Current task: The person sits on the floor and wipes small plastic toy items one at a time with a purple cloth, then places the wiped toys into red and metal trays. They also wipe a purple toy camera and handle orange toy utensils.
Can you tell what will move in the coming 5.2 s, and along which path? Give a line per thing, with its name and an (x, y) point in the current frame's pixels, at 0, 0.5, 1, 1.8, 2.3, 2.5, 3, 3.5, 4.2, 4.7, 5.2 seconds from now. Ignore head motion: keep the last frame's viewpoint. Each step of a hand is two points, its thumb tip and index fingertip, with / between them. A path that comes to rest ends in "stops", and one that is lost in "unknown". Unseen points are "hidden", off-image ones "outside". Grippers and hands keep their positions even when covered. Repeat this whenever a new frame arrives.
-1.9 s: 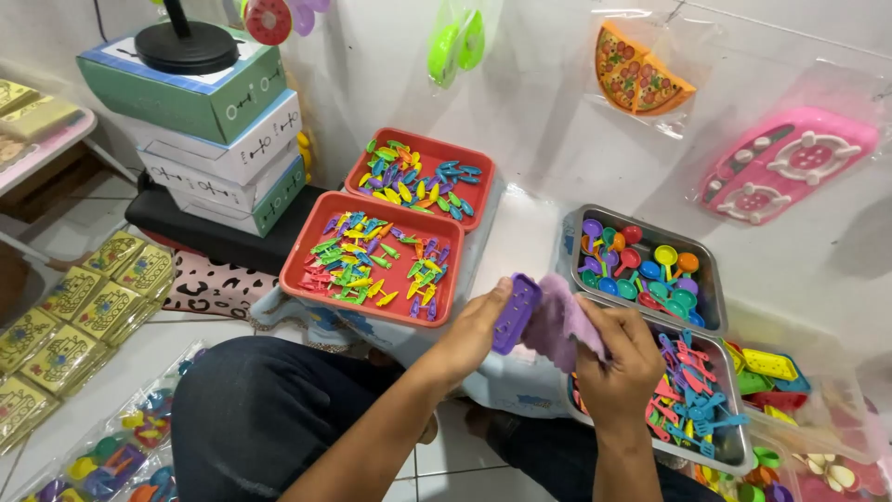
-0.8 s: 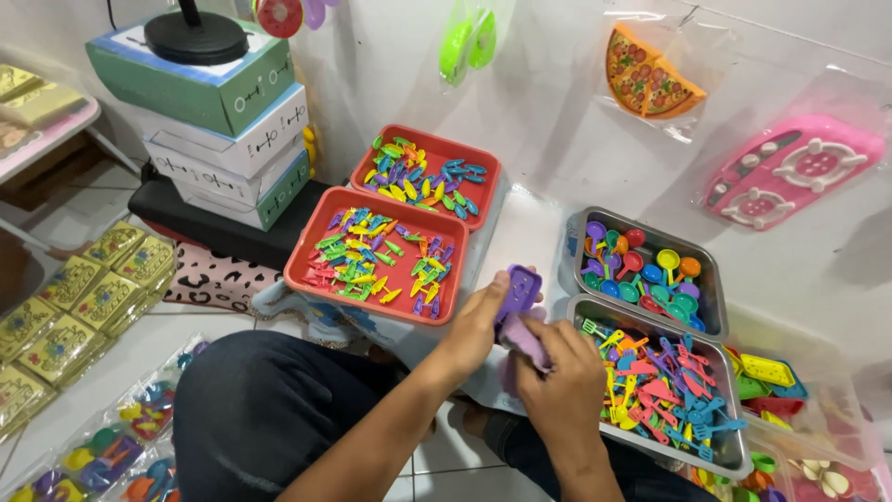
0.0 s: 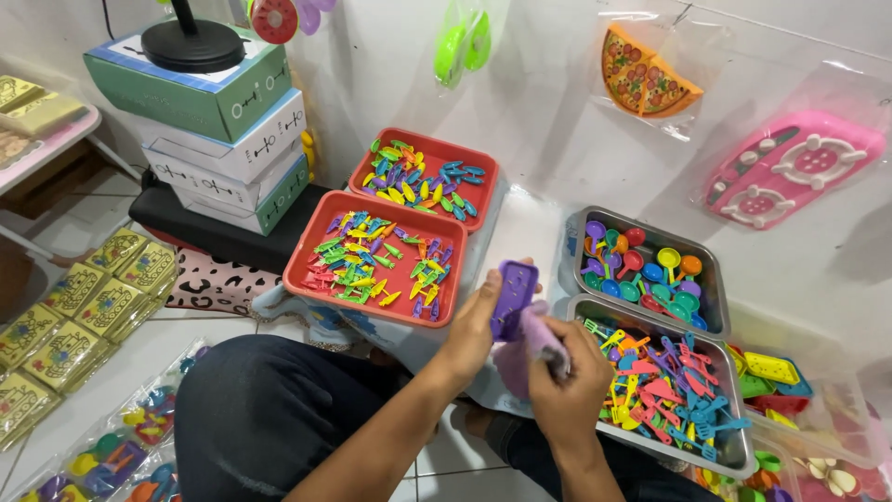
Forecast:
purple cloth: (531, 349) (539, 348) (519, 337) (633, 361) (517, 314) (516, 307) (500, 327) (555, 317) (541, 295) (566, 323) (566, 293)
purple toy stove with yellow burners: (513, 300) (514, 301) (511, 295) (512, 277) stops
yellow toy pot: hidden hidden hidden hidden hidden hidden hidden (867, 501) (575, 290) (593, 309) (605, 296)
left hand: (491, 276)/(528, 263) (490, 278)/(526, 259) (491, 274)/(525, 256) (627, 348)/(645, 307) (509, 322)/(501, 324) (510, 315)/(511, 298) (495, 334)/(492, 321) (539, 300)/(537, 304) (530, 287)/(548, 296) (552, 321)/(574, 307) (564, 305)/(577, 322)
right hand: (537, 351)/(537, 323) (536, 359)/(532, 325) (517, 359)/(510, 323) (628, 355)/(630, 337) (888, 493)/(874, 451) outside outside outside/(881, 484) (551, 311)/(585, 275) (579, 332)/(590, 291) (585, 316)/(610, 278)

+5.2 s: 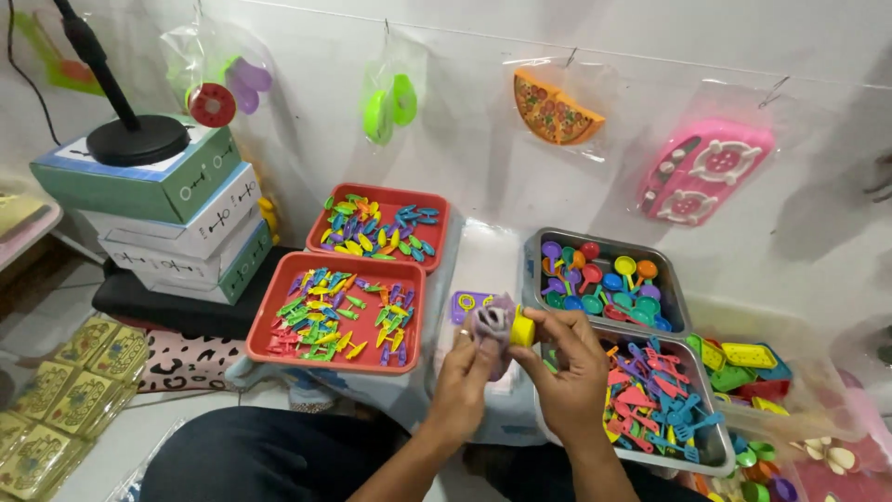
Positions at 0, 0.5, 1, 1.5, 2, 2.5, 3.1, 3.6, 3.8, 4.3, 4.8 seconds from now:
purple cloth: (492, 332) (498, 335) (482, 339) (499, 348) (488, 358) (488, 346) (498, 369) (483, 339) (498, 370) (478, 349) (480, 356)
yellow toy pot: (523, 330) (530, 331) (532, 335) (526, 330) (505, 351) (500, 347) (521, 354) (516, 350) (513, 350) (486, 334) (486, 335)
left hand: (489, 345)/(510, 357) (514, 364)/(503, 357) (465, 328)/(478, 339) (475, 350)/(503, 336) (473, 346)/(485, 346) (489, 350)/(497, 349) (498, 358)/(493, 364) (462, 337)/(468, 322) (496, 356)/(508, 369) (477, 347)/(478, 346) (479, 349)/(475, 335)
right hand: (507, 353)/(525, 313) (524, 352)/(529, 316) (526, 361)/(542, 324) (518, 355)/(534, 334) (491, 378)/(500, 333) (486, 392)/(488, 346) (522, 385)/(513, 331) (521, 380)/(543, 329) (514, 379)/(510, 333) (492, 359)/(495, 321) (490, 357)/(503, 328)

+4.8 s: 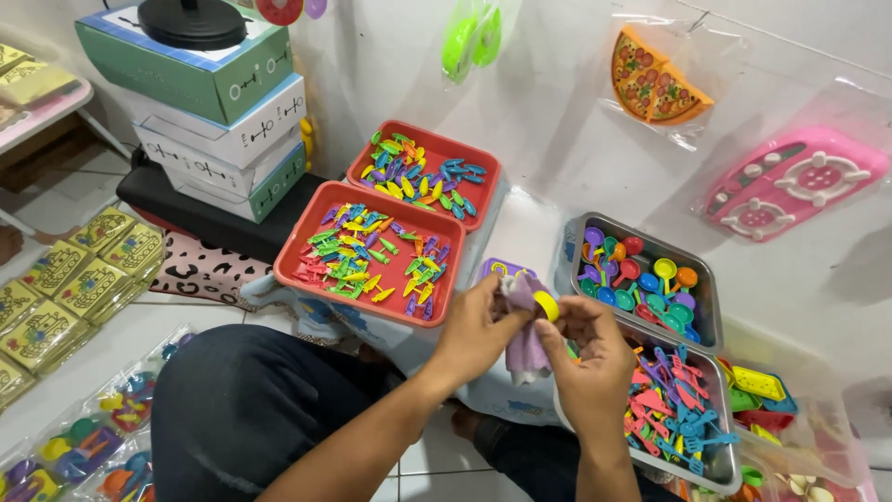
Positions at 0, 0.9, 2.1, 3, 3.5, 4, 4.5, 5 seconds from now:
purple cloth: (524, 325) (471, 257) (482, 266) (494, 271) (532, 294) (555, 314) (544, 299) (534, 289)
yellow toy pot: (546, 305) (557, 299) (529, 237) stops
red toy pan: hidden hidden hidden (641, 244) (558, 274) (563, 284) (569, 295) (557, 286)
left hand: (525, 318)/(523, 303) (412, 217)/(465, 222) (464, 236)/(479, 247) (477, 248)/(492, 255) (498, 278)/(524, 272) (543, 301)/(550, 294) (530, 289)/(543, 285) (523, 285)/(541, 285)
right hand: (539, 329)/(560, 302) (573, 301)/(575, 298) (658, 291)/(656, 281) (636, 258)/(642, 264) (570, 297)/(569, 285) (588, 351)/(581, 302) (572, 313)/(579, 300) (563, 311)/(573, 294)

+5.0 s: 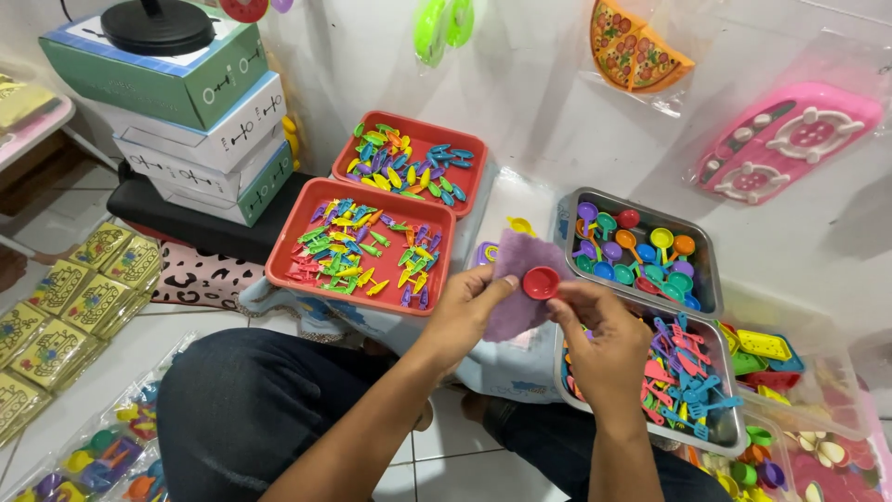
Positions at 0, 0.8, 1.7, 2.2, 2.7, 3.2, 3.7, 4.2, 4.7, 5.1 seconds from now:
purple cloth: (521, 286) (551, 344) (510, 282) (533, 301) (517, 327) (465, 271) (458, 272) (476, 283) (480, 282) (550, 298)
red toy pan: (541, 283) hidden (520, 284) (534, 292) (547, 299) (526, 244) (517, 249) stops
orange toy utensil set: hidden hidden hidden hidden hidden hidden hidden (585, 342) (606, 324) (585, 271)
left hand: (509, 283)/(528, 281) (527, 348)/(529, 339) (507, 291)/(505, 302) (520, 322)/(522, 318) (530, 316)/(511, 334) (413, 238)/(455, 242) (443, 248)/(461, 253) (456, 254)/(469, 264) (456, 256)/(471, 258) (579, 294)/(559, 273)
right hand: (551, 307)/(561, 288) (570, 376)/(556, 365) (524, 318)/(529, 305) (542, 318)/(539, 307) (554, 294)/(550, 284) (544, 240)/(542, 244) (614, 340)/(612, 326) (584, 366)/(588, 343) (619, 317)/(618, 307) (595, 267)/(595, 259)

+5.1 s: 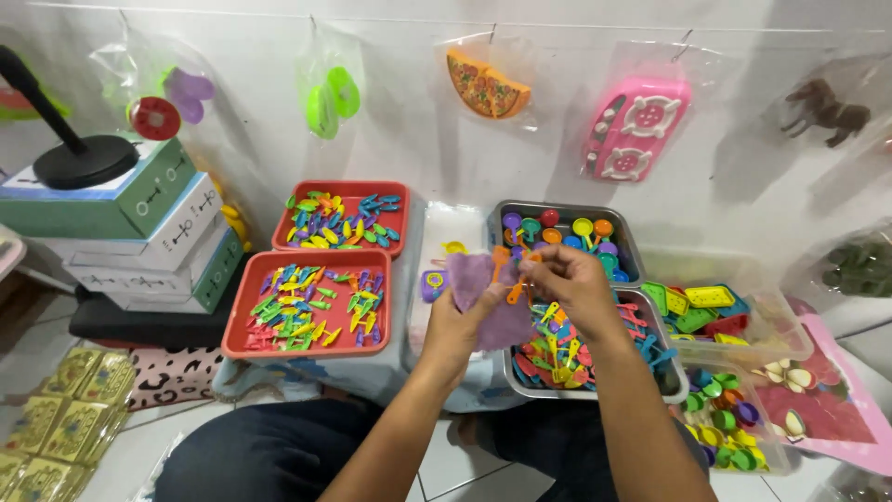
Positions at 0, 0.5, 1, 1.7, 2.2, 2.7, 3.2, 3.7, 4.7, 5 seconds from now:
purple cloth: (488, 301) (436, 267) (443, 279) (454, 294) (448, 303) (453, 305) (444, 295) (455, 304) (451, 304) (448, 296)
orange toy utensil set: (516, 272) (471, 248) (482, 258) (497, 274) (482, 287) (482, 290) (475, 279) stops
left hand: (508, 291)/(494, 279) (458, 270)/(453, 279) (463, 279)/(458, 299) (439, 290)/(455, 315) (445, 287)/(454, 305) (453, 295)/(455, 309) (439, 289)/(448, 287) (452, 302)/(456, 294) (455, 301)/(454, 305) (446, 297)/(451, 291)
right hand: (522, 266)/(522, 260) (462, 290)/(460, 294) (470, 291)/(471, 298) (484, 297)/(486, 308) (472, 323)/(471, 333) (462, 330)/(467, 342) (479, 324)/(469, 321) (477, 319)/(467, 315) (473, 328)/(462, 321) (479, 312)/(473, 312)

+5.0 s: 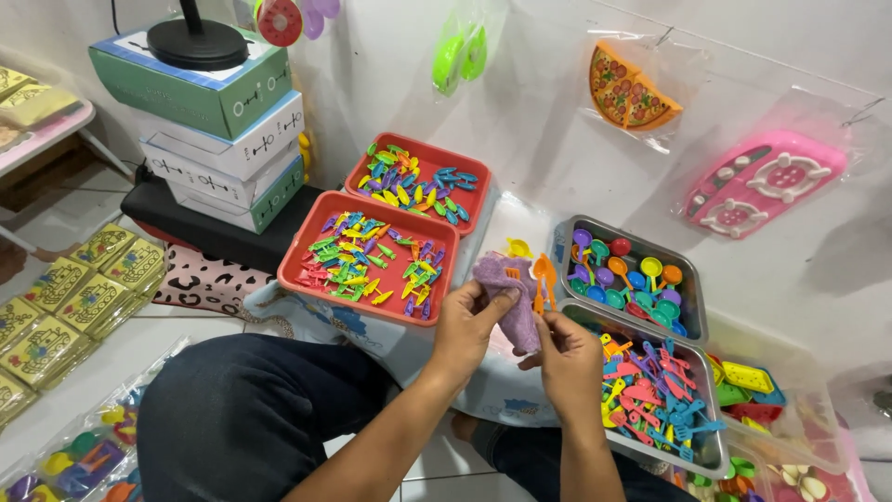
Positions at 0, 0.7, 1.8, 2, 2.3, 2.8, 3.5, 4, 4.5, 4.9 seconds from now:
purple cloth: (510, 297) (500, 311) (507, 317) (506, 320) (515, 334) (516, 333) (526, 343) (519, 340) (513, 340) (505, 335)
orange toy utensil set: (538, 283) (536, 316) (537, 308) (535, 312) (548, 319) (546, 312) (541, 318) stops
left hand: (509, 298)/(514, 293) (503, 314)/(508, 307) (511, 315)/(518, 306) (516, 322)/(522, 314) (521, 332)/(525, 326) (523, 321)/(522, 330) (531, 330)/(533, 326) (523, 335)/(534, 330) (532, 335)/(529, 325) (510, 307)/(515, 323)
right hand: (534, 322)/(526, 320) (550, 342)/(548, 332) (552, 318)/(555, 297) (559, 314)/(560, 291) (569, 312)/(567, 285) (568, 311)/(564, 299) (555, 326)/(563, 316) (558, 323)/(565, 312) (552, 325)/(559, 297) (570, 318)/(572, 294)

